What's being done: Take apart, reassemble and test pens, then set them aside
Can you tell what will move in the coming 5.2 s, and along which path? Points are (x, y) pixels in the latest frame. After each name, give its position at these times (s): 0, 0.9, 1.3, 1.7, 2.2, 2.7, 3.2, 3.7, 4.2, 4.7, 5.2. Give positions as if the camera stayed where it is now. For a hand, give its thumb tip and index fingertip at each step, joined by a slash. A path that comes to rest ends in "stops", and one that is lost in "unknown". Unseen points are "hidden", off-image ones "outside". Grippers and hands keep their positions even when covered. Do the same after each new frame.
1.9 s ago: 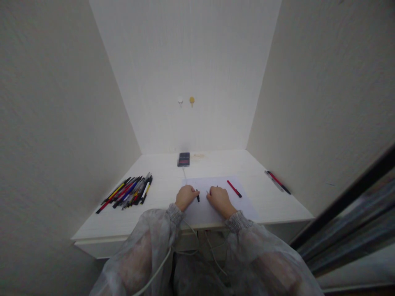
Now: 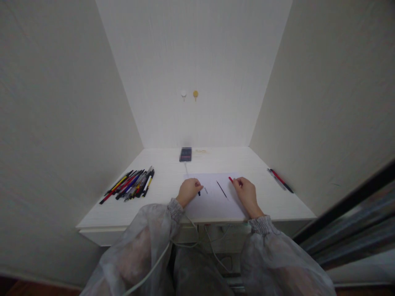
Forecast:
thin ink refill: (222, 189) (220, 185) (219, 185) (217, 183) (209, 178) (201, 183) (201, 182) (201, 181) (202, 181) (202, 178) (205, 176)
small pen spring: (206, 190) (207, 183) (207, 181) (201, 175) (192, 169) (193, 171) (194, 171) (196, 172) hidden hidden hidden
left hand: (202, 187)/(200, 188) (210, 190)/(206, 190) (208, 181)/(206, 186) (202, 176)/(202, 178) (192, 170)/(193, 171) (192, 169)/(192, 170) (193, 170)/(194, 171) (195, 171)/(196, 171) (199, 174)/(200, 175) (198, 173)/(198, 173) (204, 188)/(195, 190)
right hand: (236, 180)/(235, 184) (221, 187)/(223, 188) (222, 188)/(222, 187) (222, 186)/(220, 185) (210, 179)/(209, 179) (202, 183)/(202, 184) (202, 183)/(202, 184) (201, 182)/(202, 184) (202, 180)/(202, 183) (203, 180)/(203, 182) (206, 178)/(206, 180)

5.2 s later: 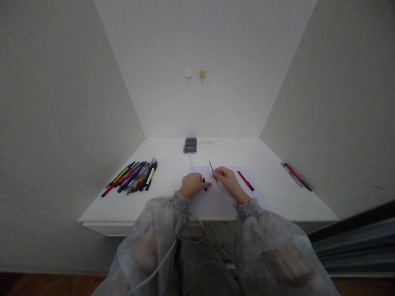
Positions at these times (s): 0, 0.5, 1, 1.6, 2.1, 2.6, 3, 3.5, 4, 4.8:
black pen grip tip: (204, 184) (200, 170) (196, 164) (199, 164) (205, 168) (202, 167) (199, 165) stops
thin ink refill: (213, 171) (213, 172) (209, 177) (208, 178) (211, 175) (211, 174) (210, 169) stops
left hand: (211, 184)/(201, 185) (202, 167)/(200, 174) (195, 162)/(197, 165) (198, 162)/(200, 165) (205, 168)/(206, 170) (202, 166)/(203, 168) (198, 163)/(200, 165) stops
right hand: (214, 173)/(214, 175) (214, 174)/(213, 176) (210, 179)/(210, 181) (209, 179)/(210, 181) (210, 176)/(212, 176) (215, 168)/(213, 172) (214, 171)/(214, 172) stops

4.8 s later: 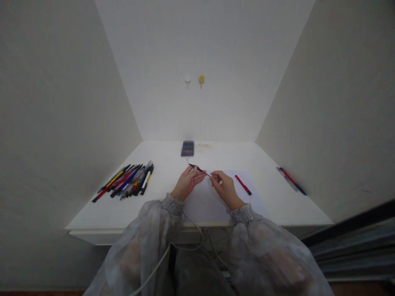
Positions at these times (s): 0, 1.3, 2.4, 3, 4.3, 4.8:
red pen barrel: (243, 185) (222, 178) (212, 176) stops
right hand: (212, 178)/(210, 175) (223, 182)/(222, 182) (215, 179)/(214, 178) (214, 177)/(210, 176) (215, 176)/(213, 175) (213, 178)/(212, 177)

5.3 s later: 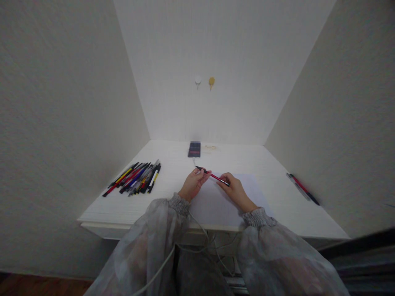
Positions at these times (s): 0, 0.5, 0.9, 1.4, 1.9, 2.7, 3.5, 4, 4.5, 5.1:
red pen barrel: (219, 179) (219, 179) (218, 180) (219, 179) (219, 179) (218, 179) (218, 177) (221, 177) (236, 173) (246, 183)
black pen grip tip: (202, 169) (202, 169) (203, 170) (202, 169) (202, 169) (201, 171) (199, 171) (201, 172) (220, 184) (231, 192)
right hand: (218, 182)/(219, 178) (218, 182)/(217, 179) (220, 180)/(220, 188) (219, 182)/(219, 182) (218, 183)/(218, 181) (218, 182)/(218, 178) (219, 181)/(220, 174) (221, 179)/(222, 177) (241, 169)/(240, 167) (255, 171)/(250, 172)

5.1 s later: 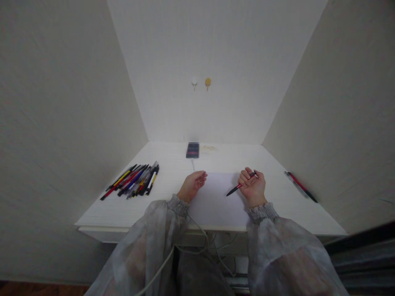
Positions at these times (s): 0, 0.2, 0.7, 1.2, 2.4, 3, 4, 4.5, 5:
red pen barrel: (246, 182) (246, 182) (248, 179) (247, 179) (235, 169) (229, 171) (226, 170) (235, 168) (231, 167)
black pen grip tip: (231, 192) (232, 191) (233, 189) (232, 190) (218, 175) (214, 175) (215, 175) (221, 170) (217, 171)
left hand: (204, 173)/(205, 173) (203, 173)/(205, 173) (203, 172)/(204, 172) (202, 172)/(203, 173) (203, 188)/(202, 178) (203, 187)/(202, 178) (204, 187)/(201, 178) (204, 187)/(201, 178) (204, 184)/(201, 176)
right hand: (254, 170)/(250, 172) (255, 170)/(250, 172) (258, 169)/(251, 172) (257, 168)/(249, 171) (228, 167)/(231, 168) (214, 170)/(213, 175) (214, 171)/(216, 176) (221, 165)/(222, 172) (222, 161)/(220, 167)

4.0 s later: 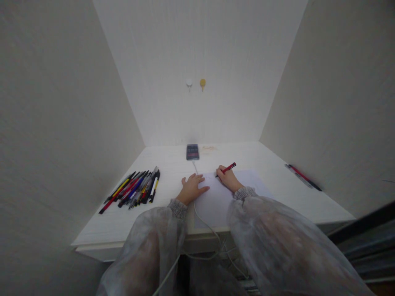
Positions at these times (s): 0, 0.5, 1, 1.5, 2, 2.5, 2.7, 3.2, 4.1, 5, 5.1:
red pen barrel: (229, 168) (239, 164) (236, 164) (239, 162) (239, 162) (239, 162) (237, 161) (237, 152) (293, 172) (296, 171) (296, 172)
black pen grip tip: (219, 174) (225, 169) (221, 170) (222, 171) (223, 171) (223, 167) (218, 166) hidden hidden hidden hidden
right hand: (217, 170)/(220, 175) (224, 163)/(226, 170) (225, 159)/(223, 165) (249, 154)/(237, 164) (247, 154)/(234, 157) (239, 154)/(234, 159) (231, 156)/(230, 162) (229, 159)/(230, 150) (288, 174)/(290, 174) (293, 173)/(294, 174) (294, 173)/(295, 174)

